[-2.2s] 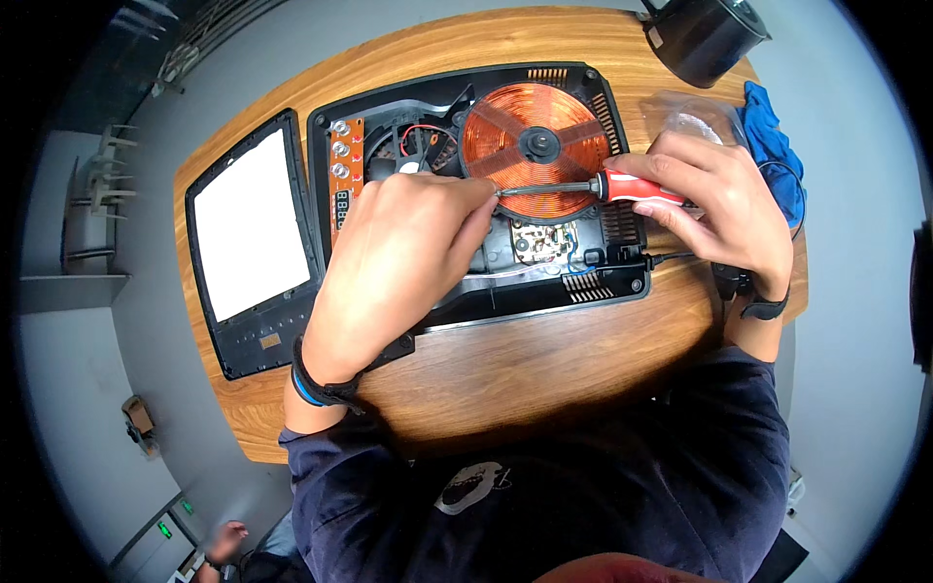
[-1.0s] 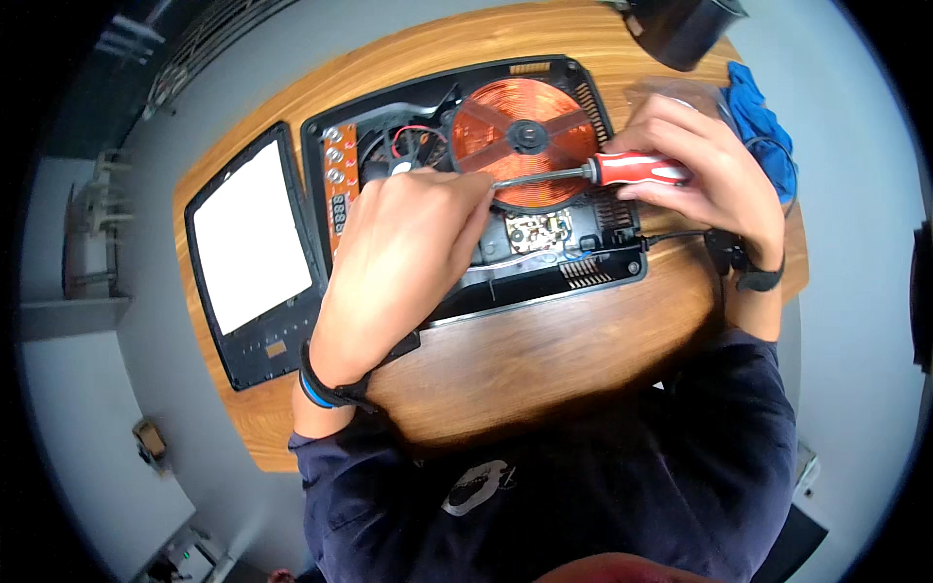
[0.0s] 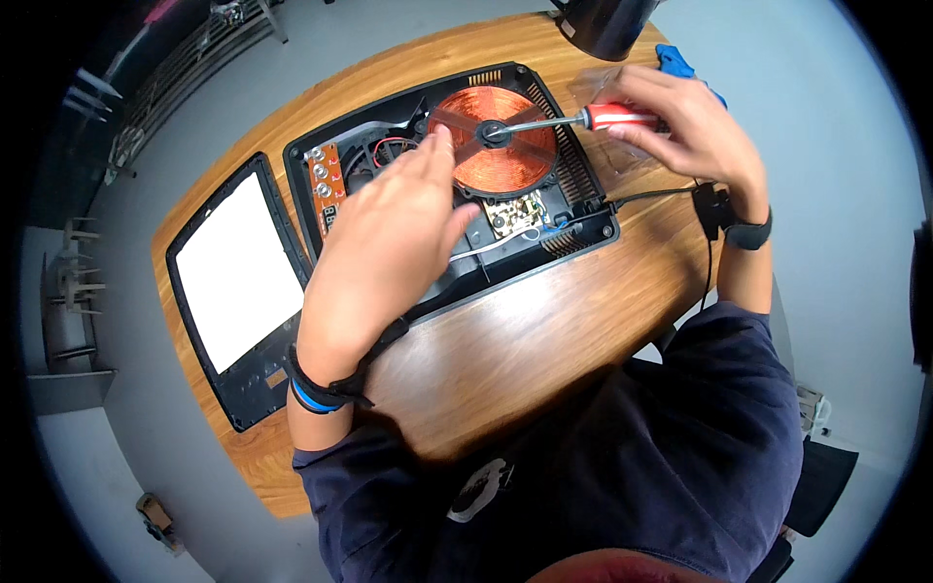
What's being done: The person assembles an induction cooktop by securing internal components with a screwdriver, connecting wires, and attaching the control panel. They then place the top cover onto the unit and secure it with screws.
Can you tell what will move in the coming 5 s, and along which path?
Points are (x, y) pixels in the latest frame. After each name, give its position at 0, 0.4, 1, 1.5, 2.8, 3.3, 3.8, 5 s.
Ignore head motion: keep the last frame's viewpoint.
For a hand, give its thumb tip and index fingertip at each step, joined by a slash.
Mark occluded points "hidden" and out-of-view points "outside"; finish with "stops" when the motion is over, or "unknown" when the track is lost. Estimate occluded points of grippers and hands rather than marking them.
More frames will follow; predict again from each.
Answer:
red and white flag-patterned screwdriver: (598, 117) (632, 141) (634, 143) (629, 141) (593, 135) (599, 132) (590, 129) (601, 126)
left hand: (466, 206)/(446, 129) (485, 263)/(475, 211) (485, 251)/(478, 201) stops
right hand: (616, 133)/(610, 103) (658, 151)/(648, 125) (659, 152)/(650, 127) (657, 147)/(646, 123) (614, 126)/(601, 82) (607, 104)/(610, 70) (604, 119)/(604, 75) (634, 117)/(616, 83)

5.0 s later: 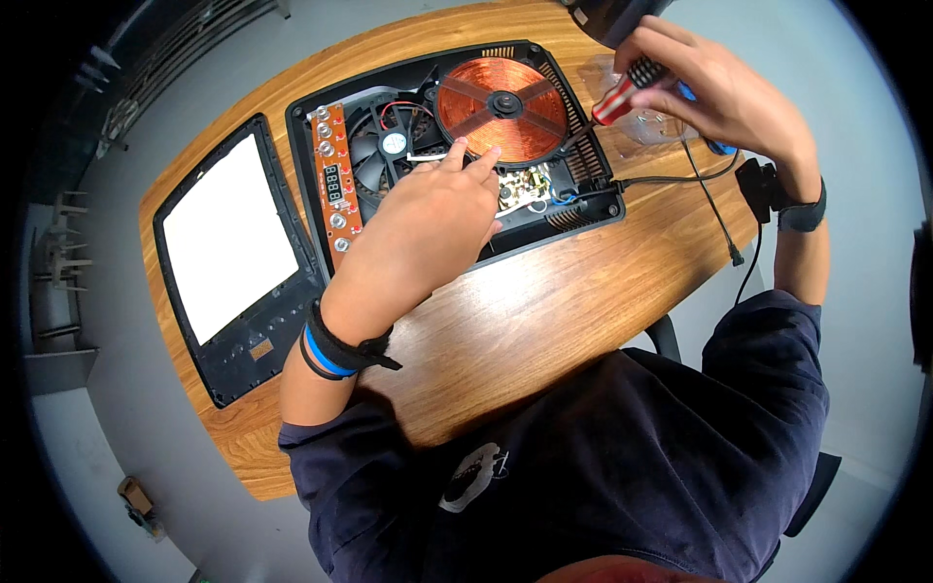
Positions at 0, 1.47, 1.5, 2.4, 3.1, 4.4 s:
left hand: (491, 223)/(483, 178) (492, 212)/(502, 161) stops
right hand: (645, 99)/(630, 65) (633, 133)/(629, 74) (630, 127)/(629, 71) (629, 94)/(643, 65) (607, 112)/(614, 76) (661, 96)/(629, 87)

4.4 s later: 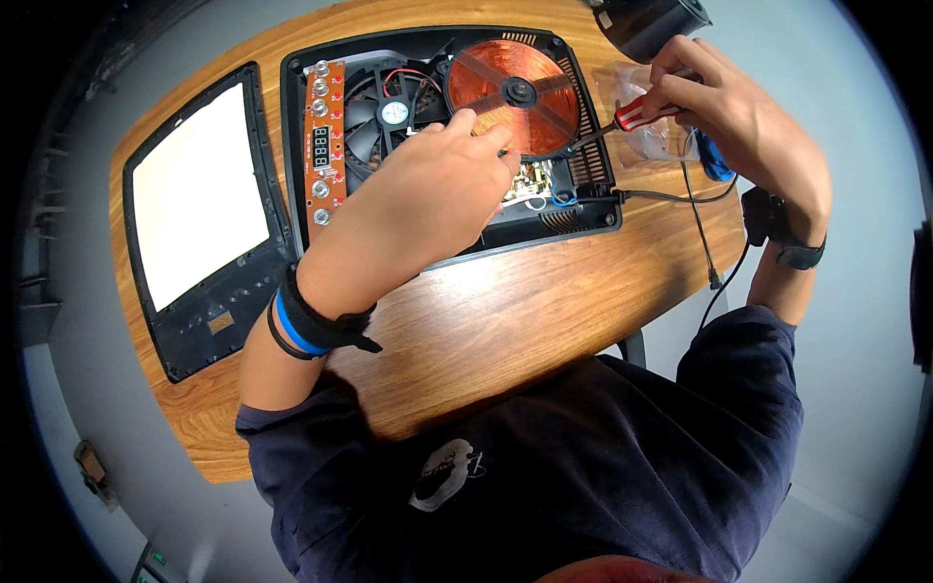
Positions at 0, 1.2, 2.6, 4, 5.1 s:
red and white flag-patterned screwdriver: (630, 117) (639, 87) (622, 113) stops
left hand: (488, 201)/(502, 153) (485, 198)/(494, 164) (461, 212)/(458, 151) (455, 204)/(457, 148) (455, 216)/(456, 149)
right hand: (683, 116)/(654, 100) (649, 102)/(660, 79) (566, 104)/(555, 58) (569, 110)/(550, 72) (640, 135)/(638, 114)

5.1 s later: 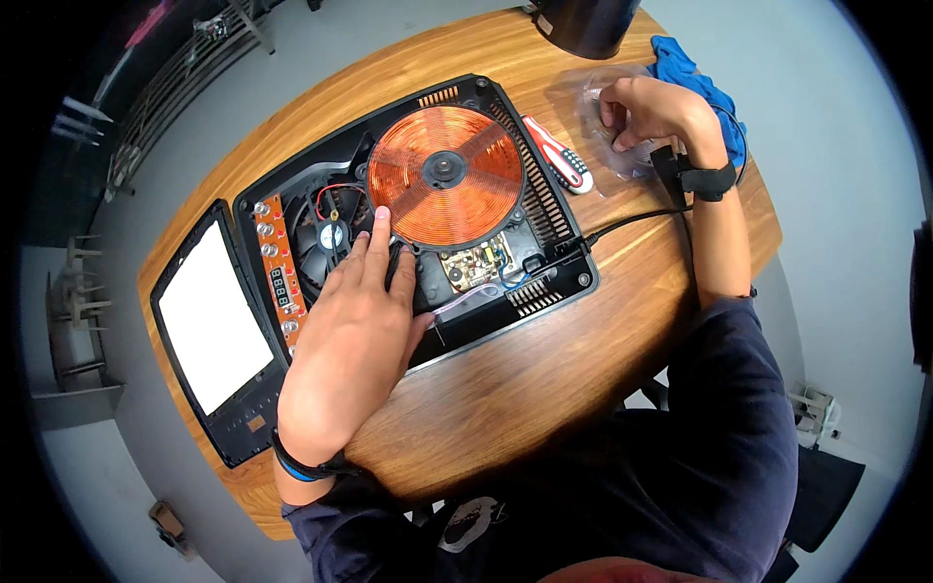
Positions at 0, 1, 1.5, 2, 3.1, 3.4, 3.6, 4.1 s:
left hand: (419, 315)/(402, 248) (419, 312)/(409, 257) (419, 317)/(410, 259) (361, 340)/(365, 262) (269, 366)/(241, 338) (273, 366)/(254, 332) (294, 372)/(271, 322) (480, 365)/(505, 292)
right hand: (626, 145)/(617, 120) (626, 123)/(608, 119) (620, 117)/(612, 115) (623, 122)/(629, 118) (627, 117)/(626, 114) (612, 98)/(616, 87) (590, 214)/(598, 181) (605, 236)/(604, 216)

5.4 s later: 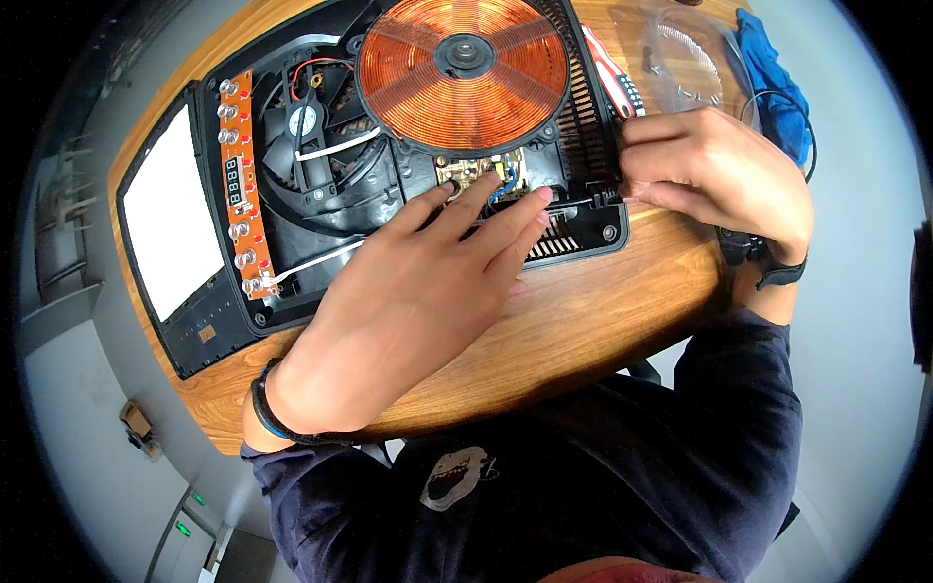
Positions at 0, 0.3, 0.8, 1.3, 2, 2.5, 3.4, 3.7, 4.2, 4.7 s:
black cooktop top cover with white underside: (176, 230) (176, 230) (176, 230) (176, 230) (197, 212) (196, 204) (177, 225) (175, 232) (171, 223) (162, 231)
left hand: (494, 292)/(526, 214) (495, 293)/(528, 212) (503, 279)/(530, 212) (331, 268)/(305, 165) (168, 291)/(149, 295) (172, 290)/(162, 294) (261, 306)/(207, 242) (282, 317)/(216, 236) (252, 295)/(219, 246) (228, 288)/(209, 280)
right hand: (639, 195)/(649, 177) (636, 195)/(648, 180) (632, 196)/(641, 179) (636, 186)/(649, 169) (591, 199)/(589, 164) (587, 205)/(579, 169) (597, 209)/(584, 175) (602, 203)/(591, 172) stops

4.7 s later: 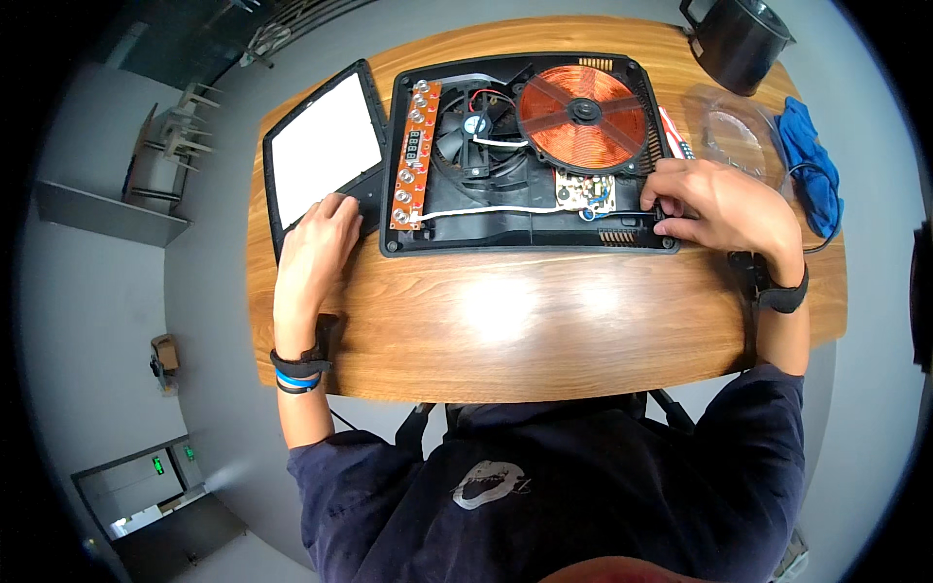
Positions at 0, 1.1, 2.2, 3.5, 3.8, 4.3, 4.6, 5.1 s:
black cooktop top cover with white underside: (327, 162) (280, 154) (280, 183) (485, 42) (545, 85) (532, 94) (541, 91) (335, 175)
left hand: (360, 228)/(348, 215) (267, 174)/(247, 176) (260, 240)/(236, 229) (285, 147)/(294, 125) (383, 127)/(374, 100) (376, 139)/(368, 106) (370, 139)/(354, 97) (278, 266)/(246, 232)
right hand: (665, 230)/(659, 206) (669, 225)/(659, 200) (379, 107)/(347, 97) outside (681, 62)/(671, 56) (669, 83)/(676, 70) (687, 71)/(678, 76) (405, 92)/(386, 63)

